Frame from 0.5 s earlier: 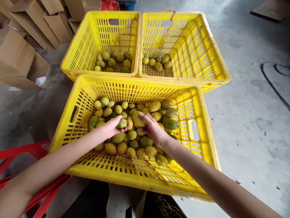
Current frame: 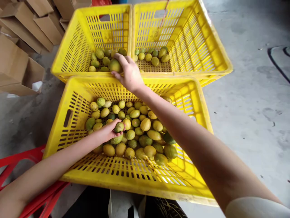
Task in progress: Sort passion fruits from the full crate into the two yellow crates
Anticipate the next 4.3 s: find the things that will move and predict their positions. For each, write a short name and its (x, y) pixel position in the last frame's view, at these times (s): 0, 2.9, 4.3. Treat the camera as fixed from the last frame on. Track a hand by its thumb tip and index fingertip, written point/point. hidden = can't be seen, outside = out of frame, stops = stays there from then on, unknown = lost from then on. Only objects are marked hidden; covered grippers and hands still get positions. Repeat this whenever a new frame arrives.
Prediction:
left hand: (122, 121)/(124, 124) (153, 79)/(146, 70) (109, 110)/(107, 103)

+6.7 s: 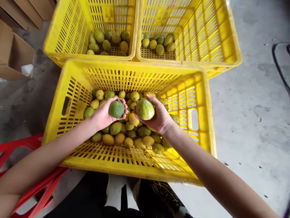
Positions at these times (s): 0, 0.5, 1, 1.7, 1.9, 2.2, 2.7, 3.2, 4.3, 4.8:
left hand: (120, 96)/(121, 102) (118, 104)/(115, 103) (115, 101)/(115, 101) (116, 105)/(121, 104) (117, 102)/(123, 103) (119, 105)/(124, 102) (115, 101)/(123, 102) (115, 106)/(124, 102) (114, 101)/(122, 103) (113, 105)/(122, 103)
right hand: (145, 95)/(140, 99) (146, 93)/(140, 98) (147, 93)/(144, 98) (146, 98)/(142, 99) (145, 98)/(139, 100) (145, 94)/(139, 100) (142, 94)/(140, 100) (142, 96)/(140, 99) (143, 99)/(135, 100) (140, 100)/(137, 103)

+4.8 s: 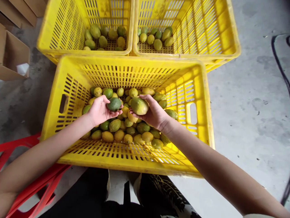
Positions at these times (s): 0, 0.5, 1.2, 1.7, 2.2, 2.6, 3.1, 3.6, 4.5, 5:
small dark green fruit: (114, 105) (113, 105) (115, 107) (115, 108) (117, 110) (119, 112) (115, 107) (115, 109) (119, 114) (118, 114)
large mottled yellow-green fruit: (139, 106) (138, 105) (142, 106) (142, 106) (140, 107) (142, 108) (140, 105) (141, 104) (128, 35) hidden
left hand: (111, 102)/(120, 100) (112, 98)/(119, 98) (118, 101)/(118, 104) (115, 103)/(119, 101) (116, 106)/(122, 106) (116, 107)/(125, 108) (116, 98)/(122, 108) (116, 100)/(121, 104) (122, 109)/(124, 111) (120, 110)/(122, 111)
right hand: (138, 96)/(135, 99) (137, 95)/(135, 99) (142, 93)/(138, 98) (142, 96)/(136, 98) (138, 95)/(136, 98) (140, 97)/(136, 100) (137, 97)/(137, 98) (145, 95)/(137, 98) (120, 44)/(124, 20) (111, 48)/(115, 55)

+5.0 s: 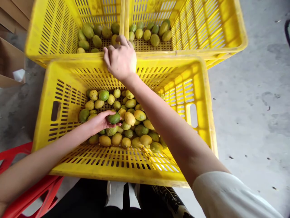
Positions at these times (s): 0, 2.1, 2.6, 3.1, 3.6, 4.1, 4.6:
left hand: (116, 114)/(118, 115) (155, 63)/(141, 58) unknown

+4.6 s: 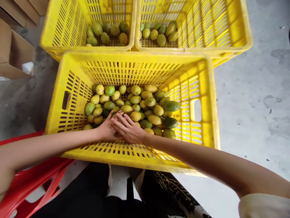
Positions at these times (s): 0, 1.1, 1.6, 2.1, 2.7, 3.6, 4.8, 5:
small smooth pale green fruit: hidden hidden hidden hidden hidden (120, 105) (114, 108) (115, 106)
large bumpy green fruit: (171, 106) (171, 106) (171, 106) (171, 106) (171, 106) hidden (150, 93) (154, 91)
left hand: (124, 135)/(127, 118) (113, 95)/(118, 92) (117, 123)/(120, 120) (117, 122)/(122, 115) (112, 121)/(117, 117) (119, 97)/(120, 106) (122, 100)/(120, 105) (121, 97)/(119, 99)
right hand: (121, 135)/(111, 126) (121, 99)/(118, 95) (122, 100)/(119, 90) (127, 117)/(120, 97) (154, 99)/(153, 89) (156, 92)/(155, 93) (146, 94)/(149, 88) (162, 88)/(144, 84)

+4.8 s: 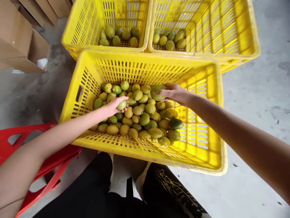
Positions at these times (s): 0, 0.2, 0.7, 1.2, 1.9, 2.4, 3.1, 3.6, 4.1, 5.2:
small smooth pale green fruit: (121, 105) (123, 103) (127, 92) (129, 89) (124, 98) (128, 101) (126, 105) (124, 105) (125, 102) (124, 106)
large bumpy green fruit: (158, 93) (165, 88) (169, 91) (172, 100) (162, 98) (164, 98) (162, 105) (162, 105) (160, 98) (157, 101)
left hand: (129, 98)/(127, 102) (129, 95)/(128, 97) (132, 75)/(133, 80) (129, 82)/(130, 81) (125, 87)/(126, 90) (133, 90)/(136, 95) (132, 95)/(133, 97) (128, 94)/(131, 98) (131, 91)/(129, 94) (128, 96)/(131, 101)
right hand: (154, 93)/(156, 89) (173, 86)/(154, 82) (178, 75)/(156, 84) (172, 78)/(152, 84) (162, 91)/(155, 92) (161, 89)/(156, 92) (161, 92)/(153, 96) (159, 91)/(152, 97) (160, 88)/(155, 91) (157, 92)/(151, 94)

